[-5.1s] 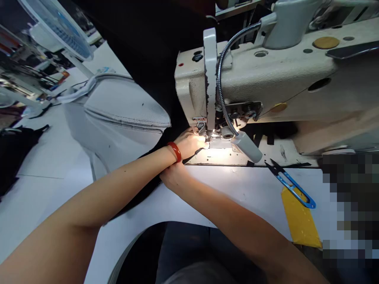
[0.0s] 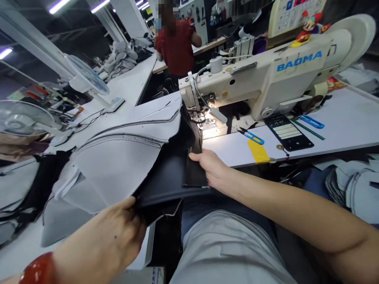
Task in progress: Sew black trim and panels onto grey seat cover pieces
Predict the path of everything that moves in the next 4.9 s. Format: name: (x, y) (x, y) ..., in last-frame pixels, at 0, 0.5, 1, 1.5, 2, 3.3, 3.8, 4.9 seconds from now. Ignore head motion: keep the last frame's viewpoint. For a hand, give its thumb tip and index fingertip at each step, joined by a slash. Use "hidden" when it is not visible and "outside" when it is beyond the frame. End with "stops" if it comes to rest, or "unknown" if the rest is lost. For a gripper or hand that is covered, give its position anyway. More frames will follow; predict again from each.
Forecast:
grey seat cover: hidden (138, 162) (139, 155) (140, 147) (137, 147) (147, 143) (152, 148) (153, 141)
grey panel with black trim: (175, 174) (194, 213) (183, 173) (181, 179) (180, 177) (180, 179) (187, 178) (201, 173)
right hand: (186, 160)/(183, 152) (176, 192)/(174, 193) (179, 194)/(179, 191) (176, 194)/(178, 194) (181, 191)/(182, 190) (188, 199)/(182, 189) (203, 174)/(198, 177) (216, 175)/(222, 183)

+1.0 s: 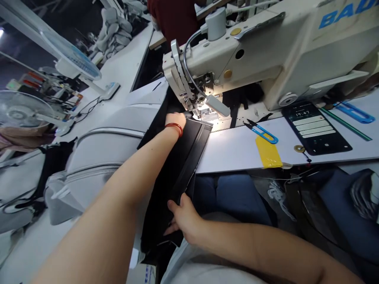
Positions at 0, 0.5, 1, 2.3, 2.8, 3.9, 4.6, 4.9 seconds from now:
grey seat cover: (118, 160) (116, 152) (114, 150) (128, 144) (135, 150) (137, 141) (140, 135) (141, 134)
grey panel with black trim: (175, 177) (173, 183) (171, 181) (171, 184) (178, 183) (194, 178) (192, 177) (192, 176)
right hand: (168, 203)/(168, 199) (165, 201)/(169, 198) (171, 198)/(173, 195) (179, 208)/(172, 196) (196, 181)/(191, 183) (211, 183)/(218, 193) (207, 169)/(194, 164) (205, 165)/(194, 161)

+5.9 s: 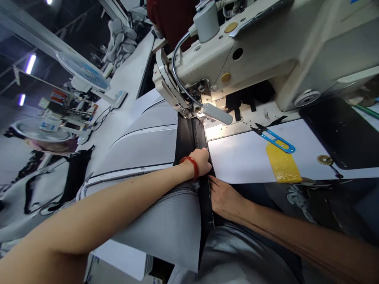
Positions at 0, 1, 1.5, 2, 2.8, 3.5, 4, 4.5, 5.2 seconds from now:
grey seat cover: (136, 154) (143, 129) (100, 142) (134, 155) (126, 157) (130, 146) (136, 146) (136, 145) (131, 148)
grey panel with black trim: (192, 193) (191, 164) (180, 145) (199, 158) (195, 141) (195, 144) (198, 145) (196, 149) (195, 149)
left hand: (205, 164)/(204, 154) (204, 143)/(206, 140) (160, 147)/(164, 149) (188, 180)/(204, 162) (202, 169)/(208, 159) (200, 173)/(203, 161) (196, 173)/(204, 159) (189, 186)/(193, 182) (194, 176)/(200, 156)
right hand: (206, 193)/(197, 189) (206, 163)/(202, 166) (202, 205)/(191, 195) (196, 195)/(194, 192) unknown

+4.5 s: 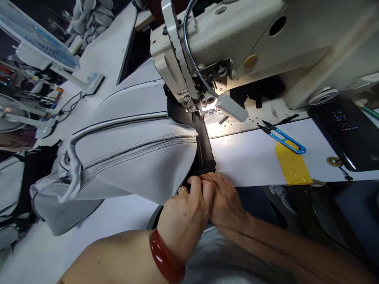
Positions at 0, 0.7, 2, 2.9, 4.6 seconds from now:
grey seat cover: (124, 146) (115, 148) (124, 130) (118, 118) (177, 120)
grey panel with black trim: (203, 150) (197, 148) (202, 137) (199, 129) (198, 123)
left hand: (196, 195)/(199, 189) (195, 179)/(202, 156) (195, 152)/(204, 148) (194, 139)/(202, 138) (193, 133)/(199, 129)
right hand: (201, 185)/(195, 190) (199, 193)/(193, 190) (195, 162)/(192, 165) (192, 150)/(190, 155) outside

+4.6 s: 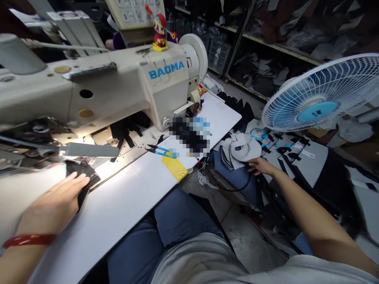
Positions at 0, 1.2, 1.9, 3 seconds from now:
grey seat cover: (24, 193) (1, 204) hidden outside
grey panel with black trim: (83, 175) (82, 175) (46, 200) (56, 180)
small curved grey and black piece: (245, 148) (245, 149) hidden (10, 236)
left hand: (73, 192)/(88, 181) (72, 193)/(87, 182) (110, 225)/(138, 189) (71, 202)/(86, 193)
right hand: (249, 165)/(245, 163) (235, 166)/(237, 158) unknown

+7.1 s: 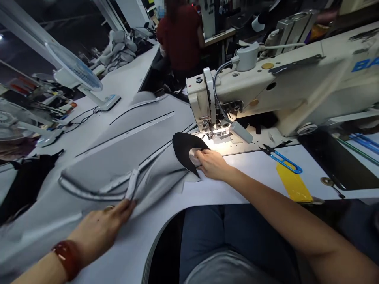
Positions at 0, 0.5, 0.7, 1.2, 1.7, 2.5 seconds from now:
grey seat cover: (115, 166) (116, 162) (123, 163) (132, 157) (147, 168) (149, 166)
small curved grey and black piece: (188, 151) (190, 166) (192, 162) (199, 163) (207, 160) (209, 159)
right hand: (202, 166)/(197, 157) (204, 169)/(201, 159) (208, 165)/(205, 157) (218, 156)/(216, 164) (222, 152)/(220, 158) (221, 150)/(219, 158)

